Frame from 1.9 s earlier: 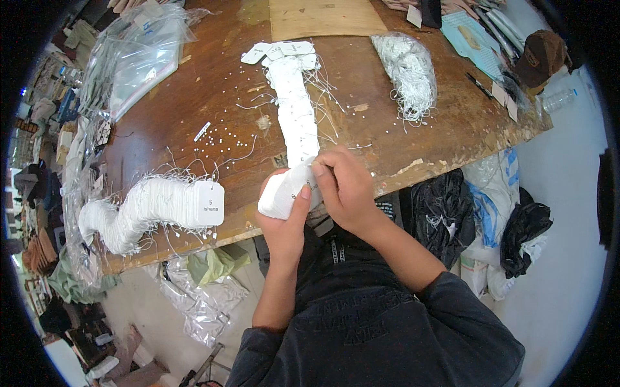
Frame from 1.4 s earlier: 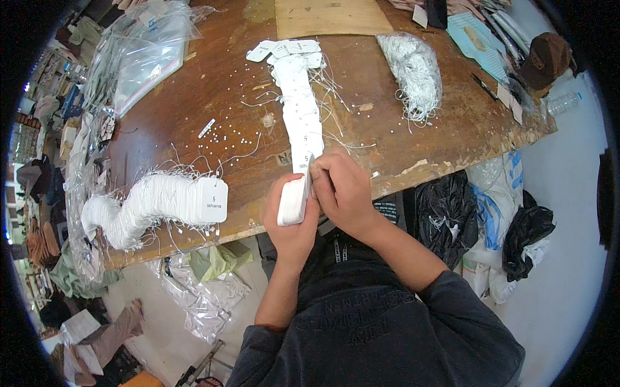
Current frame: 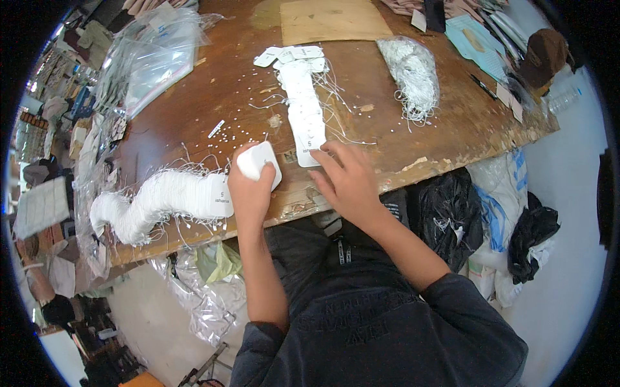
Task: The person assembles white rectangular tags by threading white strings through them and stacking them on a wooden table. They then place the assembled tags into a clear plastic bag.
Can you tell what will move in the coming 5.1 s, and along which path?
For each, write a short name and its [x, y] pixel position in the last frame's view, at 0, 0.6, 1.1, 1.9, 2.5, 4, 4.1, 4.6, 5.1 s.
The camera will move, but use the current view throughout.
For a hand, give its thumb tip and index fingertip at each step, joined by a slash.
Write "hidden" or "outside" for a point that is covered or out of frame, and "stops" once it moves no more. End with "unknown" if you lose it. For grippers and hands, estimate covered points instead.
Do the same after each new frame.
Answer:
large clear plastic bag: hidden hidden hidden [504, 197] [489, 159] [496, 186] [503, 180] hidden outside
left hand: [271, 161]/[252, 147] [271, 167]/[253, 145] [266, 157]/[249, 132] [427, 264]/[438, 254] [461, 202]/[466, 194] [455, 184]/[457, 176] [455, 179]/[455, 171] [508, 142]/[517, 171] [316, 94]/[304, 89]
right hand: [317, 177]/[316, 154] [302, 179]/[301, 160] [348, 173]/[352, 157] [424, 281]/[435, 270] [487, 167]/[491, 175] [460, 208]/[462, 201] [479, 222]/[480, 217] [548, 199]/[559, 189] [423, 181]/[415, 148]

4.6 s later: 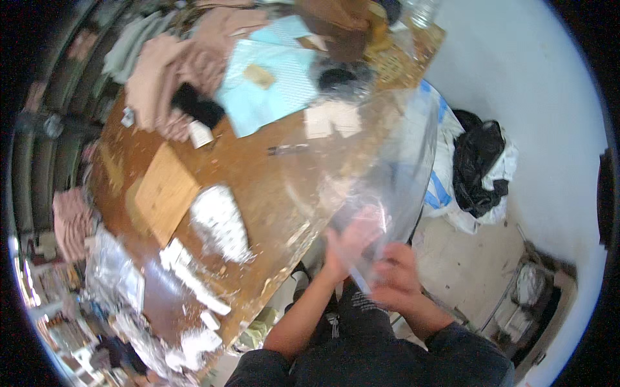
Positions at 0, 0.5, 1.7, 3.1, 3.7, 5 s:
large clear plastic bag: [366, 179] [166, 314] [187, 269] [68, 257] [87, 244] [196, 224]
left hand: [322, 224]/[370, 208] [196, 316]/[191, 302] [143, 245]/[141, 240] unknown
right hand: [360, 295]/[370, 287] [260, 320]/[243, 311] [285, 213]/[301, 189] [172, 223]/[175, 202] [154, 199]/[151, 210] [255, 222]/[247, 212]

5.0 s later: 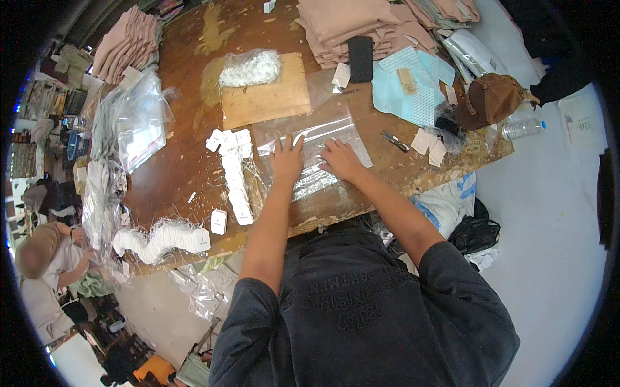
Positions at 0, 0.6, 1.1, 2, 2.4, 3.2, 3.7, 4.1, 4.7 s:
large clear plastic bag: [308, 135] [306, 137] [325, 105] [323, 165] [314, 137] [305, 129] stops
left hand: [302, 154]/[301, 136] [299, 149]/[295, 130] [293, 118]/[294, 112] [254, 171]/[249, 164] [317, 165]/[315, 146] [304, 158]/[304, 139] [311, 155]/[304, 134] stops
right hand: [325, 167]/[324, 156] [318, 176]/[314, 156] [326, 205]/[336, 181] [334, 179]/[323, 174] [330, 182]/[333, 169] [318, 171]/[319, 162] [317, 200]/[320, 198] [317, 167]/[318, 162] [315, 165]/[315, 161]

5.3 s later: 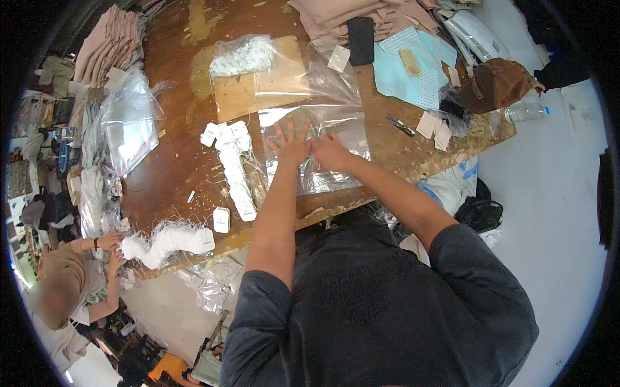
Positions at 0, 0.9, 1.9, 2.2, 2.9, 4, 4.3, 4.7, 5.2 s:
large clear plastic bag: [312, 121] [312, 119] [317, 130] [310, 131] [305, 147] [297, 144] [299, 143] stops
left hand: [312, 139]/[306, 120] [314, 138]/[307, 120] [315, 136]/[306, 115] [307, 136]/[295, 116] [338, 167]/[324, 142] [323, 202]/[320, 179] [323, 195]/[327, 179] [319, 186]/[322, 175] [328, 205]/[331, 188]
right hand: [317, 162]/[318, 159] [317, 156]/[316, 152] [322, 222]/[328, 198] [340, 209]/[351, 181] [369, 195]/[367, 188] [361, 198]/[359, 193] [364, 197]/[363, 191] [348, 197]/[346, 190] [335, 185]/[335, 179]

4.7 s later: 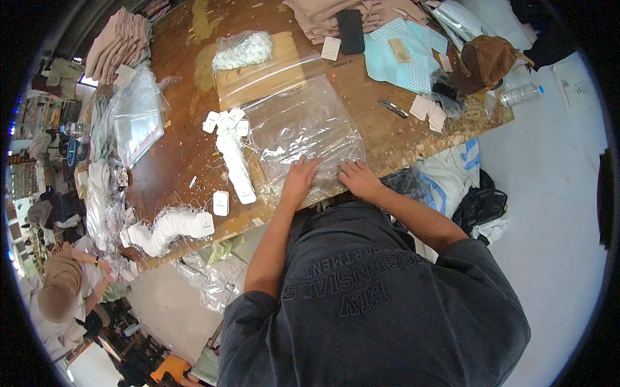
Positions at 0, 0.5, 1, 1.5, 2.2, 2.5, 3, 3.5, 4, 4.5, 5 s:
left hand: [316, 170]/[319, 159] [324, 187]/[327, 169] [315, 192]/[312, 179] [301, 184]/[302, 173] [302, 185]/[304, 178] [301, 184]/[300, 181] [337, 193]/[324, 170] [322, 196]/[300, 174] [322, 196]/[300, 175] [317, 194]/[302, 173] [306, 183]/[308, 171]
right hand: [346, 181]/[344, 174] [332, 170]/[333, 164] [351, 179]/[348, 171] [355, 168]/[352, 161] [329, 195]/[318, 177] [343, 192]/[343, 165] unknown

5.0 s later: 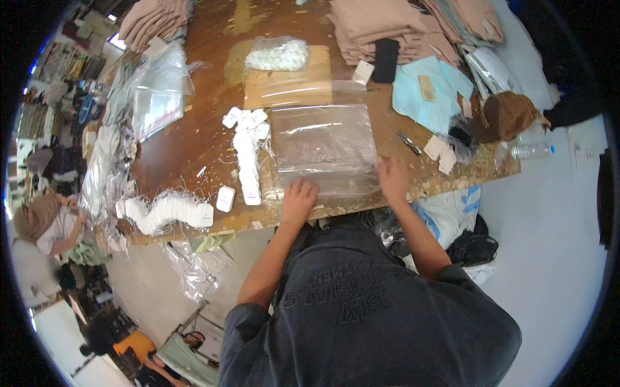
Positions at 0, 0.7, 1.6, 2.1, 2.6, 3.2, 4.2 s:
large clear plastic bag: [320, 138] [246, 165] [133, 144] [112, 156] [115, 149] stops
left hand: [311, 197]/[316, 186] [202, 207]/[195, 202] [115, 200]/[110, 199] [116, 203]/[110, 210] [261, 209]/[257, 200] [278, 229]/[282, 217] [282, 222]/[283, 214]
right hand: [374, 165]/[381, 163] [283, 176]/[278, 169] [193, 191]/[190, 190] [252, 167]/[252, 165] [288, 229]/[288, 223] [271, 248]/[273, 241] [281, 230]/[282, 223]

